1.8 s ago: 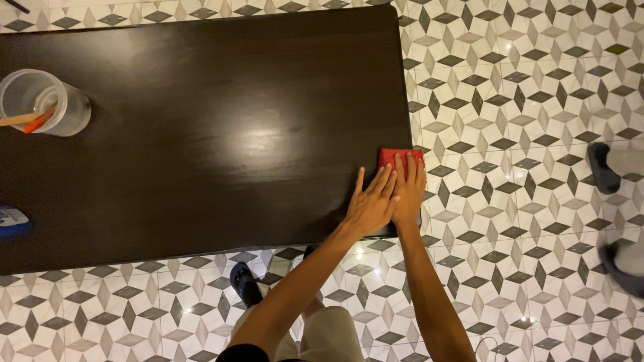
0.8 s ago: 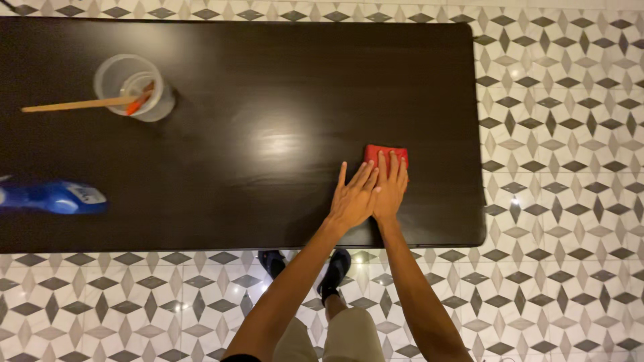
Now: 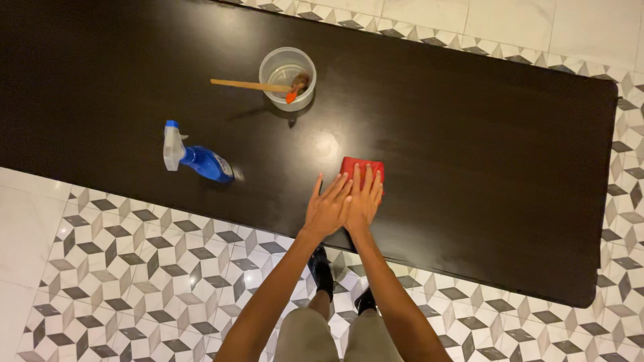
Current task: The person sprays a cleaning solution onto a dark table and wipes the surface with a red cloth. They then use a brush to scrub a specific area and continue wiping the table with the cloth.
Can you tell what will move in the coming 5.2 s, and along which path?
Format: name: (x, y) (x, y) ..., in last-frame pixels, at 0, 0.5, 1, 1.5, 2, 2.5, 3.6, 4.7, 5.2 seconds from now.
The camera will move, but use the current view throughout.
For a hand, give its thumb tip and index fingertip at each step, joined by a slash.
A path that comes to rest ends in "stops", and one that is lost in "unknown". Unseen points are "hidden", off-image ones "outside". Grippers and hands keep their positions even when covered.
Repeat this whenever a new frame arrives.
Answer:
folded red cloth: (362, 174) (357, 162) (362, 135) (409, 138) (478, 151) (541, 168) (561, 146) (493, 133) (431, 118)
left hand: (349, 198)/(349, 181) (344, 183)/(346, 166) (352, 154)/(351, 139) (401, 157)/(399, 143) (471, 170)/(469, 154) (535, 188)/(533, 171) (550, 168)/(552, 149) (481, 149)/(479, 137) (416, 135)/(415, 123)
right hand: (342, 188)/(358, 165) (342, 174)/(354, 152) (347, 148)/(360, 126) (393, 152)/(406, 130) (459, 164)/(475, 143) (518, 178)/(537, 160) (536, 158)/(558, 139) (470, 146)/(489, 125) (407, 134)/(425, 110)

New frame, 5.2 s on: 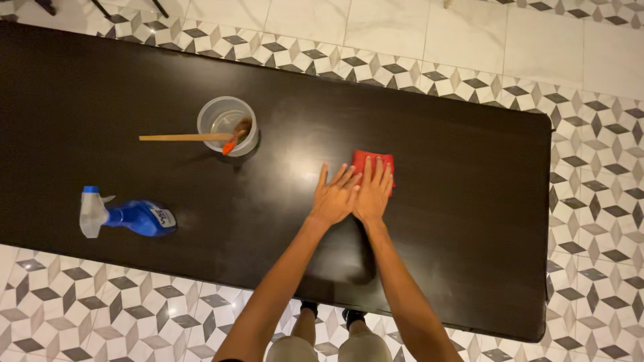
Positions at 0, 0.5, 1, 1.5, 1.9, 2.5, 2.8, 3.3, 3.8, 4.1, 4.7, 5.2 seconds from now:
folded red cloth: (373, 167) (318, 160) (313, 150) (318, 130) (322, 129) (385, 141) (420, 145) (477, 157) (505, 164) (506, 161) (502, 142) (493, 138)
left hand: (357, 187)/(358, 172) (301, 181)/(302, 168) (295, 169)/(297, 156) (300, 146)/(302, 133) (309, 146)/(307, 134) (377, 161)/(372, 147) (413, 166)/(408, 150) (469, 179)/(464, 162) (495, 187)/(491, 170) (495, 184)/(492, 167) (492, 165)/(488, 147) (477, 159)/(475, 144)
right hand: (353, 181)/(369, 157) (300, 178)/(315, 151) (294, 167)/(310, 141) (302, 147)/(316, 121) (309, 147)/(322, 120) (370, 159)/(382, 134) (404, 163)/(417, 137) (455, 173)/(475, 150) (484, 180)/(505, 157) (486, 175)/(506, 154) (481, 157)/(500, 134) (467, 155)/(490, 132)

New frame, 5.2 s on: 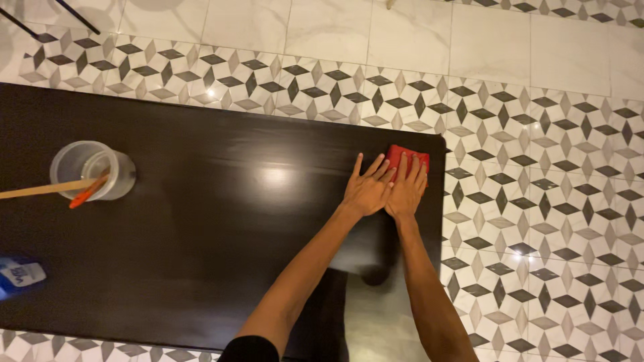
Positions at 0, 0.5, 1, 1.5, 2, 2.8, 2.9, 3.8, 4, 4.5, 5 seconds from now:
folded red cloth: (408, 162) (355, 156) (285, 149) (231, 147) (222, 140) (221, 112) (222, 111) (309, 124) (324, 127) (372, 133) (408, 141)
left hand: (390, 185)/(391, 168) (337, 180)/(339, 164) (266, 173)/(270, 158) (209, 169)/(214, 155) (202, 161)/(206, 148) (204, 132)/(206, 119) (205, 131)/(207, 118) (297, 146)/(295, 131) (313, 149)/(311, 134) (362, 157)/(359, 140) (399, 163)/(395, 147)
right hand: (385, 179)/(405, 155) (337, 176)/(352, 147) (273, 172)/(284, 140) (220, 169)/(228, 137) (213, 163)/(220, 130) (214, 135)/(221, 103) (216, 135)/(223, 104) (299, 147)/(308, 116) (314, 150)/(324, 118) (358, 155)/(373, 125) (392, 160)/(409, 133)

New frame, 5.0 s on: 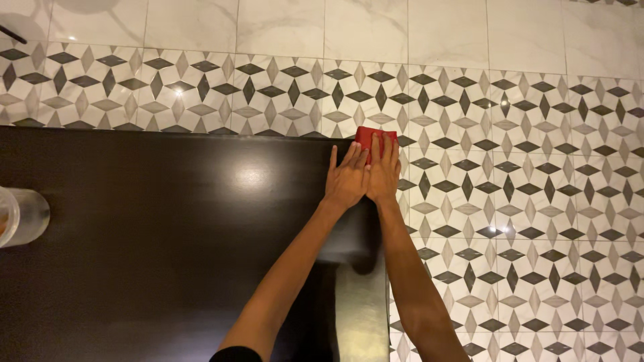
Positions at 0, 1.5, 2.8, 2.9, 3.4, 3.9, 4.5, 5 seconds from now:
folded red cloth: (376, 143) (364, 319) outside outside outside (71, 348) (78, 281) (110, 248)
orange-handled brush: (2, 225) (2, 225) (2, 225) (2, 225) (2, 225) (2, 225) (2, 225) (40, 216)
left hand: (368, 167)/(364, 150) (345, 341)/(330, 300) outside outside outside outside/(72, 341) (65, 290)/(60, 268) (104, 254)/(94, 219)
right hand: (362, 163)/(377, 133) (406, 321)/(376, 298) outside/(207, 359) outside/(196, 358) outside (99, 360)/(105, 345) (125, 258)/(131, 251) (108, 209)/(122, 186)

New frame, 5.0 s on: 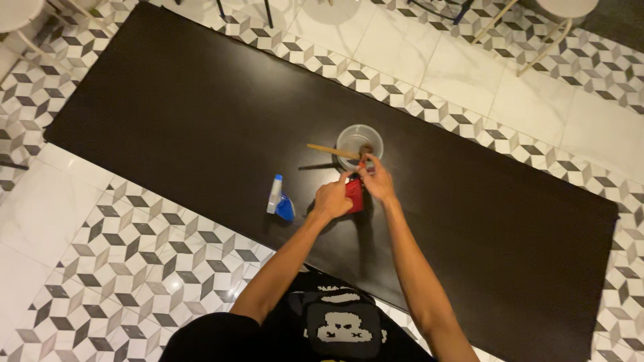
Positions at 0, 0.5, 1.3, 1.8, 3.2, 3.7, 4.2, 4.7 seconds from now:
folded red cloth: (350, 197) (348, 190) (338, 189) (338, 189) (321, 193) (321, 194) (320, 195) (341, 188)
orange-handled brush: (364, 158) (363, 154) (367, 159) (364, 164) (362, 167) (360, 160) (362, 160) (445, 183)
left hand: (345, 200)/(349, 172) (344, 198)/(354, 164) (339, 198)/(352, 163) (338, 198)/(351, 163) (340, 196)/(346, 160) (340, 203)/(346, 161) (342, 197)/(346, 161) (344, 191)/(340, 158)
right hand: (358, 168)/(366, 156) (366, 162)/(373, 158) (376, 175)/(379, 165) (371, 189)/(372, 167) (373, 188)/(365, 165) (376, 178)/(362, 163) (374, 174)/(366, 160) (451, 198)/(448, 190)

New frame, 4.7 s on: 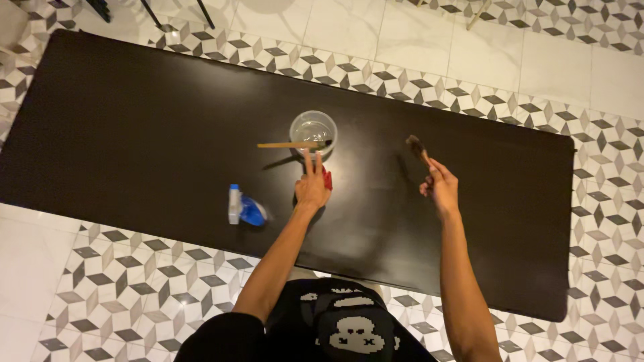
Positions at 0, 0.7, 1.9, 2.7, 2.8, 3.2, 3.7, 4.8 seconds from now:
folded red cloth: (323, 182) (385, 212) (393, 212) (393, 224) (393, 227) (390, 232) (384, 241) (369, 300)
orange-handled brush: (422, 155) (427, 122) (403, 119) (399, 141) (398, 146) (392, 157) (393, 168) (390, 221)
left hand: (327, 184)/(315, 152) (378, 214)/(373, 185) (386, 217)/(377, 189) (386, 228)/(378, 198) (385, 230)/(377, 200) (383, 236)/(375, 205) (375, 245)/(369, 215) (362, 305)/(357, 273)
right hand: (432, 168)/(428, 160) (436, 130)/(432, 127) (406, 132)/(407, 121) (403, 155)/(401, 144) (402, 157)/(401, 149) (399, 168)/(396, 160) (400, 180)/(397, 172) (396, 235)/(393, 222)

